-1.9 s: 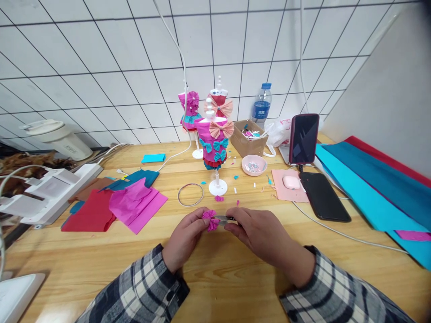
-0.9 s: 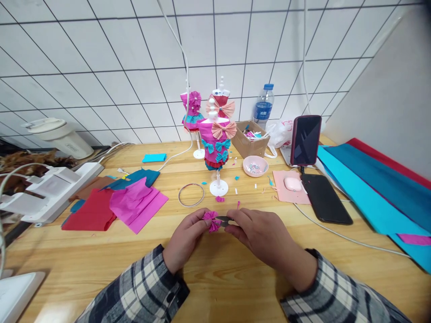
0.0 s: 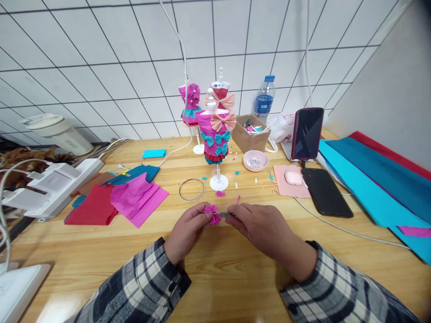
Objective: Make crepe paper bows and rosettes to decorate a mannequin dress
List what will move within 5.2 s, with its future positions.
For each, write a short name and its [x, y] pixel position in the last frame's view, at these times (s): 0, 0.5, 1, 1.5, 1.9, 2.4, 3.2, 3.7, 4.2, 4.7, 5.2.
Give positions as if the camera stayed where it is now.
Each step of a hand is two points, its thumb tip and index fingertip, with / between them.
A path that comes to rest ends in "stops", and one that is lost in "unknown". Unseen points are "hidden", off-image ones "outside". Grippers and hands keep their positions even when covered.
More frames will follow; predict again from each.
small magenta crepe paper bow: [212, 214] [212, 215] [214, 215] [215, 214] [216, 213] [212, 208] [213, 207] [223, 215] stops
black-handled thread snips: [228, 215] [228, 216] [228, 215] [229, 215] [230, 215] [232, 211] [240, 211] [266, 207] stops
left hand: [215, 215]/[216, 217] [216, 215]/[217, 217] [216, 216]/[218, 216] [218, 216]/[220, 216] [218, 215]/[219, 216] [214, 210]/[216, 210] [215, 211]/[216, 211] [228, 221]/[229, 218] stops
right hand: [228, 220]/[232, 215] [229, 220]/[230, 215] [228, 219]/[228, 216] [230, 217]/[232, 215] [228, 217]/[233, 218] [232, 214]/[232, 209] [239, 204]/[239, 203] [230, 216]/[230, 220] [227, 221]/[226, 217] [226, 221]/[225, 219] [228, 224]/[225, 215]

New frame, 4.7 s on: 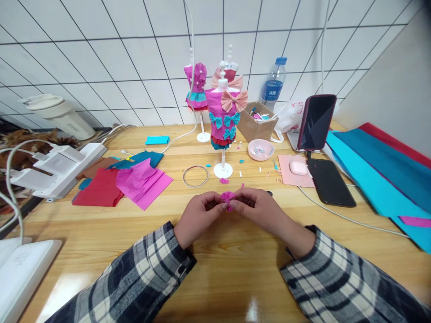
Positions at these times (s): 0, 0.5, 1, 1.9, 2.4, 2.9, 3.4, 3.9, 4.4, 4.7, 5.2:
small magenta crepe paper bow: [228, 200] [228, 201] [227, 198] [227, 205] [230, 199] [231, 198] [232, 202] [228, 198] [228, 204] [228, 204] [216, 197]
black-handled thread snips: [269, 193] [269, 193] [269, 193] [269, 193] [269, 193] [269, 193] [269, 193] [269, 193] [269, 193] [269, 193] [252, 199]
left hand: [232, 206]/[231, 206] [233, 206]/[232, 206] [231, 203]/[229, 204] [218, 203]/[228, 204] [226, 203]/[224, 205] [228, 205]/[228, 206] [227, 206]/[227, 210] [228, 202]/[227, 203] [226, 205]/[225, 207] [228, 205]/[226, 206] [218, 195]/[220, 197]
right hand: [230, 205]/[228, 203] [232, 208]/[229, 200] [232, 205]/[228, 194] [234, 197]/[232, 209] [231, 199]/[231, 200] [230, 206]/[227, 197] [231, 207]/[228, 202] [229, 206]/[229, 202] [229, 203]/[227, 199] [229, 202]/[230, 203] [237, 197]/[235, 195]

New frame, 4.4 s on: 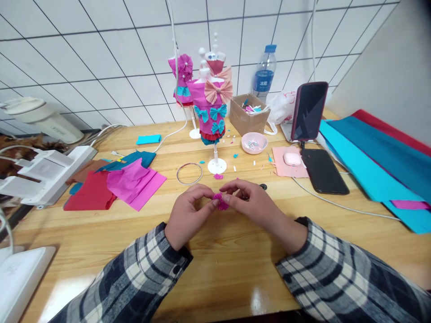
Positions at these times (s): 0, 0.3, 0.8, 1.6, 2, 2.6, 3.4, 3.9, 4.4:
small magenta crepe paper bow: [221, 200] [221, 200] [208, 194] [211, 207] [215, 210] stops
black-handled thread snips: [262, 187] [262, 187] [245, 193] [231, 204] [229, 211] [229, 211] [229, 210] [233, 205] [229, 209]
left hand: [219, 201]/[219, 203] [221, 201]/[219, 202] [210, 192]/[213, 193] [216, 206]/[217, 208] [220, 209]/[220, 212] [222, 210]/[219, 215] [221, 209]/[220, 213] [220, 205]/[219, 210] [221, 205]/[220, 210]
right hand: [222, 199]/[221, 195] [222, 198]/[223, 199] [230, 192]/[228, 190] [235, 196]/[238, 209] [232, 203]/[240, 217] [230, 203]/[238, 217] [231, 203]/[238, 218] [237, 198]/[244, 210] [231, 203]/[239, 215]

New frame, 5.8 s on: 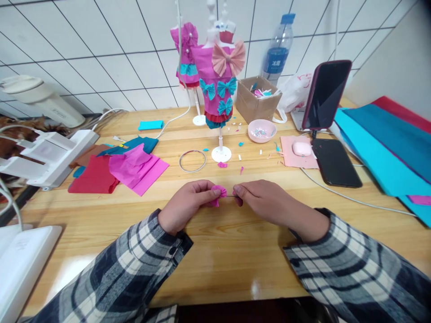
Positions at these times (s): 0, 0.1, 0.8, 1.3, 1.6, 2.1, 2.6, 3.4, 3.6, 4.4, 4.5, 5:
small magenta crepe paper bow: [218, 194] [219, 194] [220, 195] [221, 195] [222, 196] [220, 194] [221, 191] [222, 186] [223, 186] [213, 180] [213, 180] [223, 178]
black-handled thread snips: [233, 196] [233, 197] [232, 198] [233, 197] [232, 198] [232, 199] [234, 188] [252, 160] [252, 160] [266, 145] [280, 128] [280, 128]
left hand: [224, 191]/[223, 196] [225, 192]/[222, 198] [226, 193]/[223, 198] [226, 193]/[223, 199] [228, 195]/[223, 200] [226, 193]/[224, 198] [227, 188]/[223, 188] [228, 186]/[217, 179] [225, 184]/[217, 179] [158, 174]/[161, 171] [140, 178]/[140, 174] [139, 181]/[138, 177]
right hand: [236, 187]/[241, 205] [235, 188]/[241, 206] [233, 191]/[239, 206] [233, 190]/[239, 205] [231, 191]/[237, 206] [233, 193]/[239, 207] [221, 197]/[224, 197] [228, 183]/[226, 187] [229, 182]/[228, 185] [264, 167]/[260, 161] [247, 173]/[241, 166] [224, 179]/[222, 181]

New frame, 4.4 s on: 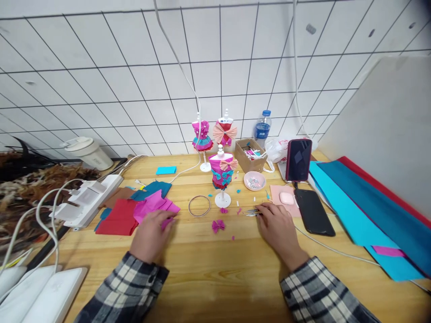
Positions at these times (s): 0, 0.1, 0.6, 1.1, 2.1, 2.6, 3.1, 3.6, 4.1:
thin ring-shaped tape roll: [199, 205] [199, 205] [199, 205] [199, 205] [198, 206] [222, 231] [209, 222] [208, 223] [209, 226]
folded magenta crepe paper sheet: [156, 206] [156, 206] [158, 211] [156, 216] stops
left hand: [176, 221]/[176, 216] [160, 222]/[159, 217] [158, 224]/[156, 220] [138, 222]/[136, 220] [201, 216]/[201, 217] [218, 241]/[222, 243] [214, 237]/[218, 235] [214, 234]/[217, 234] [209, 232]/[212, 236]
right hand: [259, 216]/[255, 209] [245, 221]/[241, 214] [227, 226]/[225, 227] [267, 213]/[263, 204] [264, 216]/[258, 210] [229, 223]/[221, 217] [220, 234]/[220, 227] [226, 229]/[226, 225] [224, 234]/[219, 234]

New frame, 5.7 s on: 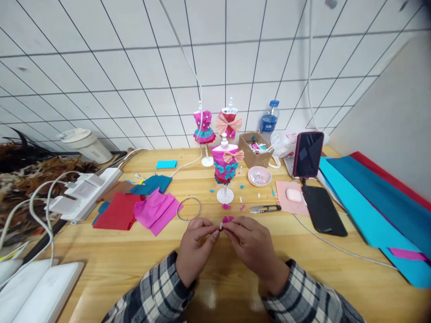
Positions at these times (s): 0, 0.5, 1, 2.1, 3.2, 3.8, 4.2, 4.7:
small white piece of tape: [222, 227] [220, 232] [221, 232] [223, 229] [226, 236] [222, 241] [221, 239] [219, 237]
left hand: [217, 233]/[223, 233] [218, 235]/[221, 235] [218, 233]/[220, 234] [219, 231]/[220, 232] [222, 237]/[226, 240] [216, 244]/[223, 247] [216, 247]/[222, 251] [212, 241]/[220, 241]
right hand: [228, 233]/[222, 229] [225, 238]/[224, 238] [226, 234]/[221, 232] [227, 233]/[221, 230] [231, 229]/[229, 229] [269, 174]/[281, 182] [261, 136]/[258, 135] [239, 214]/[234, 208]

